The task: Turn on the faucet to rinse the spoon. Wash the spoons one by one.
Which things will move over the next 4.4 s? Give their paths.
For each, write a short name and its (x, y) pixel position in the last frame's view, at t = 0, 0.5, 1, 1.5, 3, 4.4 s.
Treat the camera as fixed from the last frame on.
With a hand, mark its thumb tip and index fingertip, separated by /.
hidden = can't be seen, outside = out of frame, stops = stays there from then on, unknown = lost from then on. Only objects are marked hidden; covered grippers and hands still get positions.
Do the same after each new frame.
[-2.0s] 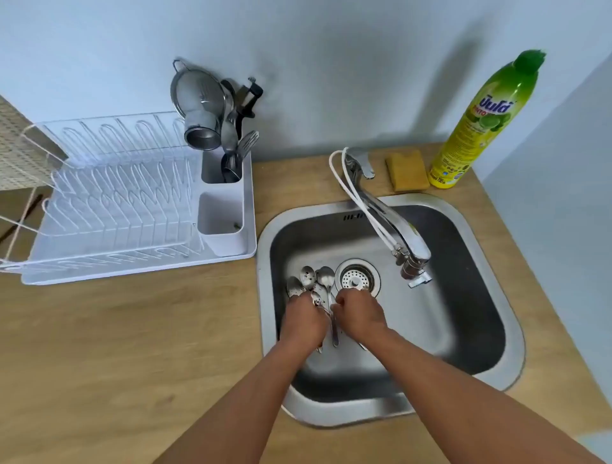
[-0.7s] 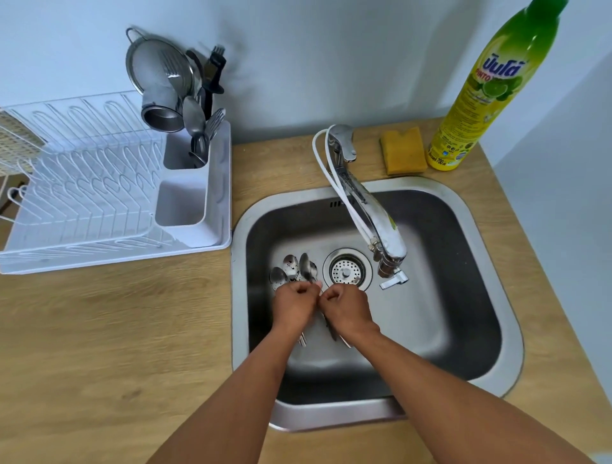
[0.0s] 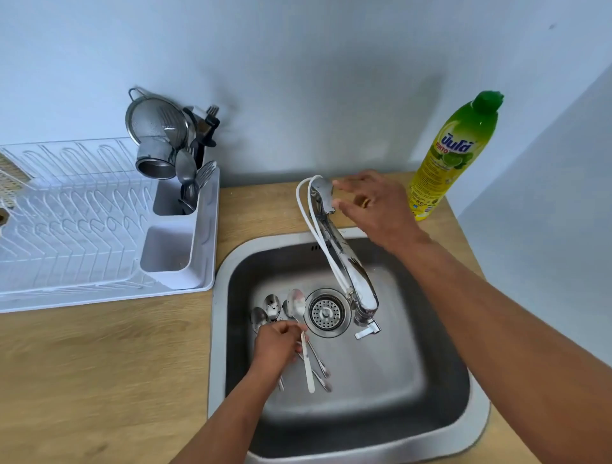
steel spoon with flat handle: (304, 340) (309, 348) (321, 358) (346, 382) (371, 382) (360, 378)
left hand: (294, 331)/(307, 333) (302, 338)/(312, 340) (315, 342)/(324, 344) (337, 359)/(344, 367) (346, 321)/(352, 315) (363, 329)/(369, 317)
right hand: (337, 200)/(339, 187) (324, 207)/(322, 198) (358, 323)/(352, 323) (337, 322)/(336, 327) (348, 330)/(341, 339) (354, 332)/(347, 340)

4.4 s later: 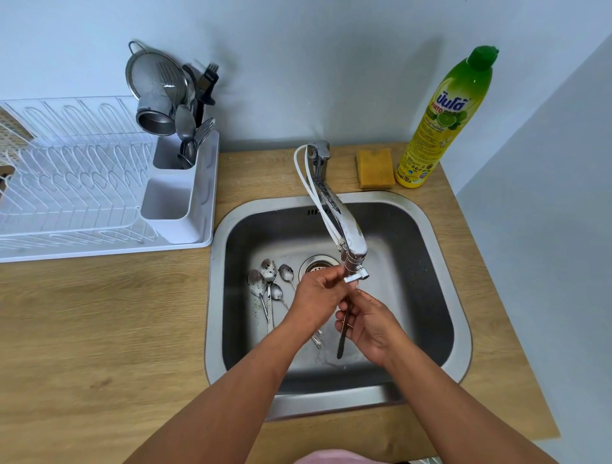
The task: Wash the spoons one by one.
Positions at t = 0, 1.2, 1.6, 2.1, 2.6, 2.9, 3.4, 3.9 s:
steel spoon with flat handle: (346, 314) (356, 304) (373, 307) (370, 283) stops
slender steel spoon: (292, 285) (292, 285) (295, 284) (304, 293) (337, 320) (344, 320) (350, 322) (336, 315)
left hand: (353, 283)/(360, 272) (290, 296)/(291, 312) (294, 297)/(298, 309) (315, 302)/(317, 305) (339, 311)/(340, 312) (339, 299)/(341, 298) (336, 289)/(334, 280) (338, 282)/(348, 271)
right hand: (345, 288)/(338, 295) (361, 299)/(358, 302) (378, 299)/(377, 303) (318, 306)/(314, 312) (343, 322)/(335, 332) (346, 317)/(336, 327) (347, 305)/(338, 310) (339, 292)/(332, 292)

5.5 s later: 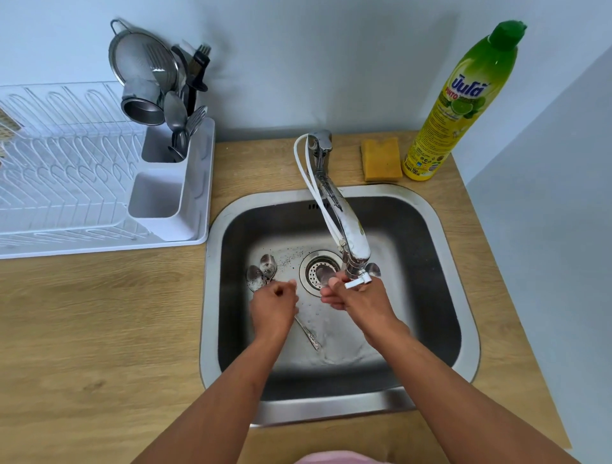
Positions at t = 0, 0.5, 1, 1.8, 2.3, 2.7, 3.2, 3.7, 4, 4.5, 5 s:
slender steel spoon: (339, 298) (349, 314) (389, 314) hidden hidden hidden hidden hidden hidden hidden hidden
small steel spoon: (296, 320) (304, 315) (345, 317) (350, 329) (350, 329) (352, 315) (345, 306) (390, 313) (394, 319) hidden hidden
steel spoon with patterned handle: (269, 272) (269, 272) (269, 272) (269, 272) (269, 272) (269, 272) (269, 272) (269, 292) (270, 295) (328, 313) (335, 317)
left hand: (295, 284)/(297, 301) (300, 308)/(303, 321) (344, 307)/(344, 310) (331, 287)/(335, 283) (344, 284)/(355, 277) (341, 280)/(350, 278) (342, 281)/(346, 277) (272, 293)/(266, 295) (273, 295)/(267, 298) (325, 303)/(325, 309) (329, 277)/(323, 293)
right hand: (332, 280)/(331, 281) (343, 295)/(342, 298) (387, 287)/(387, 290) (335, 286)/(332, 294) (341, 304)/(340, 307) (341, 310)/(337, 308) (341, 303)/(338, 304) (389, 295)/(387, 294) (388, 293)/(387, 290) (317, 282)/(319, 276) (338, 272)/(337, 280)

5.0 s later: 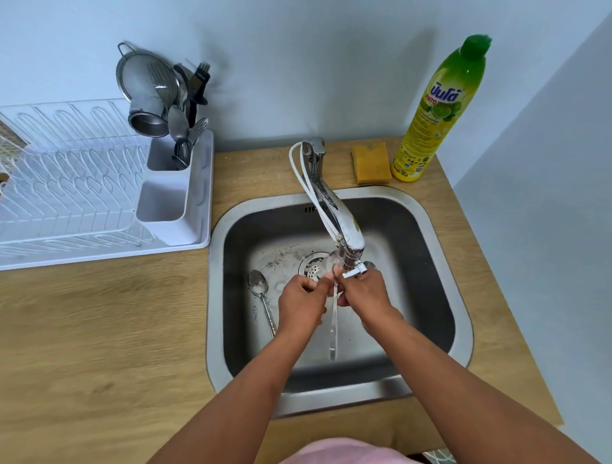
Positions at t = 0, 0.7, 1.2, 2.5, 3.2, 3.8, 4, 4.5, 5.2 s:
steel spoon with patterned handle: (335, 308) (341, 292) (344, 298) (352, 293) (341, 285) (370, 294) (391, 290) hidden hidden
large steel spoon: (265, 303) (265, 303) (265, 303) (265, 303) (266, 305) (299, 305) (324, 301) (339, 303) (350, 312)
left hand: (327, 273)/(322, 290) (344, 272)/(351, 266) (339, 263)/(346, 258) (335, 270)/(343, 260) (269, 299)/(268, 302) (297, 303)/(299, 304) (322, 302)/(322, 300) (337, 301)/(337, 298) (336, 275)/(341, 275)
right hand: (335, 269)/(335, 276) (339, 284)/(334, 280) (337, 278)/(331, 281) (339, 274)/(332, 283) (332, 272)/(330, 277) (368, 283)/(366, 290) (387, 285)/(385, 285) (349, 284)/(349, 290) (336, 286)/(336, 286)

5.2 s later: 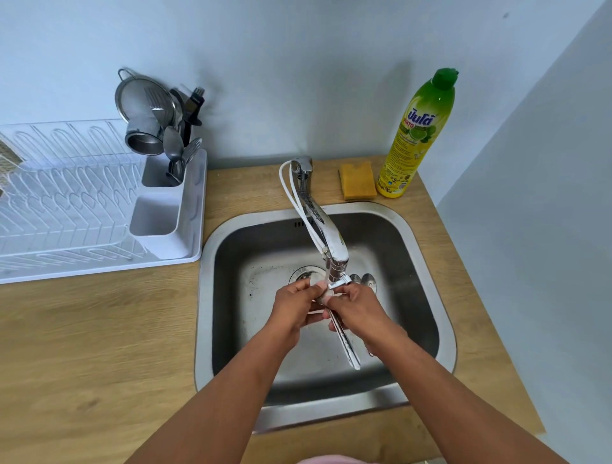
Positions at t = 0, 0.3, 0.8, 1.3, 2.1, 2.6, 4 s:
large steel spoon: (338, 323) (331, 308) (324, 311) (331, 300) (329, 322) (340, 312) (340, 317)
left hand: (324, 288)/(329, 288) (339, 282)/(345, 276) (326, 278)/(334, 270) (338, 284)/(349, 270) (327, 285)/(339, 283) (324, 276)/(333, 270) (323, 282)/(328, 277)
right hand: (324, 298)/(324, 298) (330, 297)/(326, 298) (321, 294)/(318, 297) (329, 299)/(324, 297) (325, 299)/(322, 312) (326, 293)/(322, 301) (329, 301)/(324, 309)

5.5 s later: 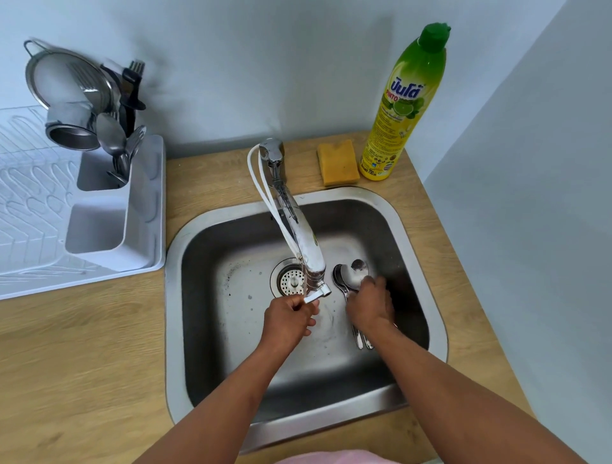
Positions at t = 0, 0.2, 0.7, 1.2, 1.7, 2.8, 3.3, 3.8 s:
bunch of steel spoons: hidden (358, 298) (335, 320) (310, 323) (314, 332) (316, 320) (321, 320) (307, 315)
right hand: (354, 295)/(362, 290) (345, 303)/(363, 289) (327, 320)/(325, 319) (303, 324)/(297, 317) (312, 319)/(297, 318) (308, 310)/(296, 309) (314, 311)/(304, 323) (302, 320)/(296, 325)

